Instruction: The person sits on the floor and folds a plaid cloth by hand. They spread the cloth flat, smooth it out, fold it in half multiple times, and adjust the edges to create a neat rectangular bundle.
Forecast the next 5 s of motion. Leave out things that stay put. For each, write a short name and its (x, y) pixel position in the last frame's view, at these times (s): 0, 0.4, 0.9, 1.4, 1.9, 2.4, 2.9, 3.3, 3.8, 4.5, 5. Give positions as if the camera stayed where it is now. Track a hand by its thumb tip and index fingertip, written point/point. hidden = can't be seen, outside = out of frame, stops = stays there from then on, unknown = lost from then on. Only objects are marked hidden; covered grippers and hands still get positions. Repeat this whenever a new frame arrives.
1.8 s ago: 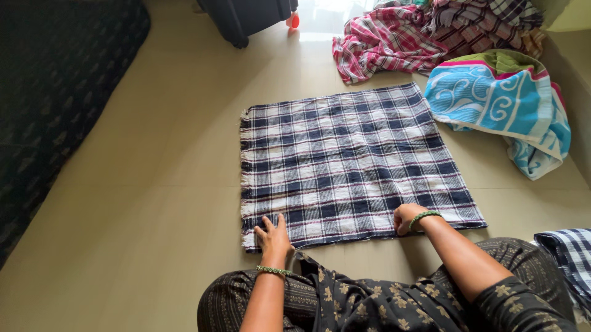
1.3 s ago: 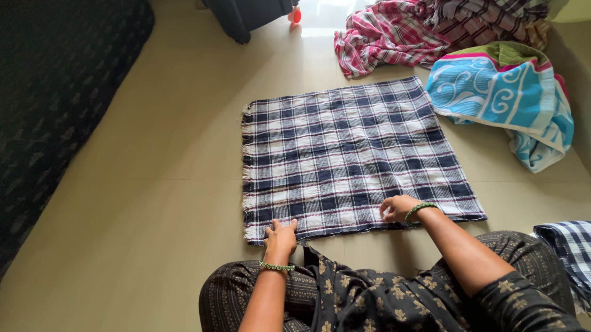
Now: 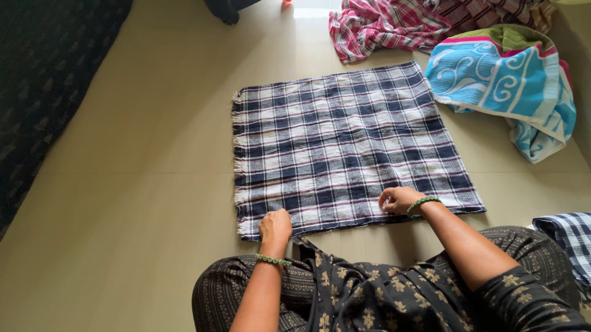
navy and white plaid cloth: (344, 149) (343, 150) (344, 149) (344, 149) (341, 148) (334, 147) (348, 152) (351, 162) stops
left hand: (282, 219)/(284, 223) (283, 220)/(284, 224) (285, 229)/(290, 225) (284, 238)/(277, 225) (289, 208)/(283, 177) (288, 226)/(246, 197) (296, 221)/(261, 199) (375, 262)/(346, 258) (377, 279)/(368, 258) (255, 304)/(253, 275) (355, 283)/(328, 238)
right hand: (384, 211)/(382, 206) (384, 211)/(382, 206) (385, 214)/(386, 211) (390, 219)/(392, 217) (319, 202)/(323, 180) (345, 162)/(357, 142) (380, 201)/(384, 167) (399, 271)/(419, 263) (454, 316)/(467, 290) (516, 237)/(505, 216) (446, 226)/(443, 213)

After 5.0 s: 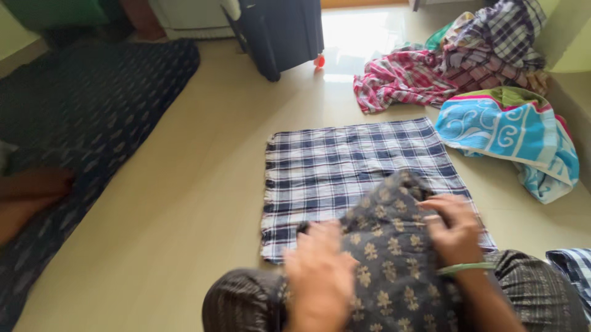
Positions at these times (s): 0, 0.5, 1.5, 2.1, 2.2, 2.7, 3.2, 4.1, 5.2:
navy and white plaid cloth: (360, 177) (360, 177) (360, 177) (358, 171) (356, 166) (344, 170) (337, 168) (331, 165) (340, 169)
left hand: (349, 257)/(327, 216) (355, 292)/(355, 276) (363, 290)/(346, 291) (302, 229)/(291, 221) (298, 197)/(286, 179) (277, 174)/(267, 157) (271, 175)/(263, 158) (266, 172)/(256, 155) (269, 172)/(257, 155)
right hand: (428, 214)/(425, 203) (375, 283)/(382, 277) (403, 281)/(408, 278) (368, 230)/(368, 222) (351, 205)/(354, 189) (317, 168)/(326, 151) (407, 159)/(423, 148) (396, 133)/(407, 124) (340, 131)/(351, 118)

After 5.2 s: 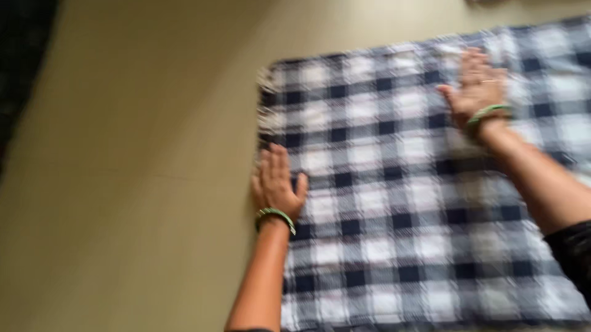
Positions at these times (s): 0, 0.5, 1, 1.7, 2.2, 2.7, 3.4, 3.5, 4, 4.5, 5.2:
navy and white plaid cloth: (434, 175) (425, 177) (441, 179) (436, 187) (442, 196) (430, 190) (429, 187) (430, 188) (430, 192) (437, 193) (451, 197)
left hand: (302, 176)/(279, 146) (320, 237)/(301, 193) (343, 307)/(335, 262) (345, 297)/(328, 258) (348, 303)/(323, 253) (302, 282)/(264, 260) (297, 280)/(292, 273) (296, 281)/(291, 275) (341, 290)/(345, 247) (351, 301)/(359, 259) (354, 281)/(308, 265)
right hand: (439, 86)/(467, 52) outside outside/(576, 243) (589, 299)/(574, 293) (584, 280)/(571, 259) outside outside outside outside/(561, 236) (579, 265)/(545, 258) outside/(581, 317)

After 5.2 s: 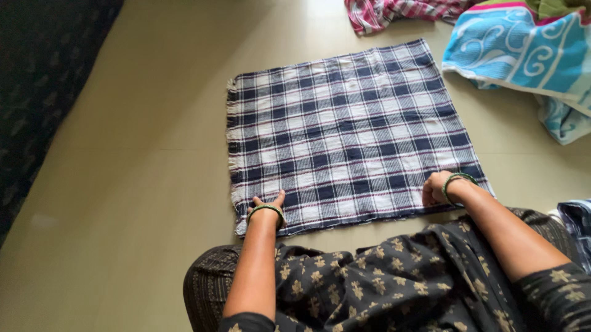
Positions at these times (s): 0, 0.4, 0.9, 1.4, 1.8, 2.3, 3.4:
navy and white plaid cloth: (345, 136) (340, 139) (345, 131) (339, 131) (340, 134) (338, 131) (334, 130)
left hand: (287, 199)/(256, 197) (298, 231)/(288, 209) (337, 245)/(354, 199) (349, 238)/(363, 203) (348, 236)/(366, 205) (378, 200)/(384, 175) (373, 202)/(386, 179)
right hand: (439, 195)/(427, 203) (426, 198)/(419, 201) (380, 212)/(374, 207) (369, 214)/(372, 211) (385, 231)/(367, 220) (376, 238)/(361, 216) (383, 235)/(363, 231)

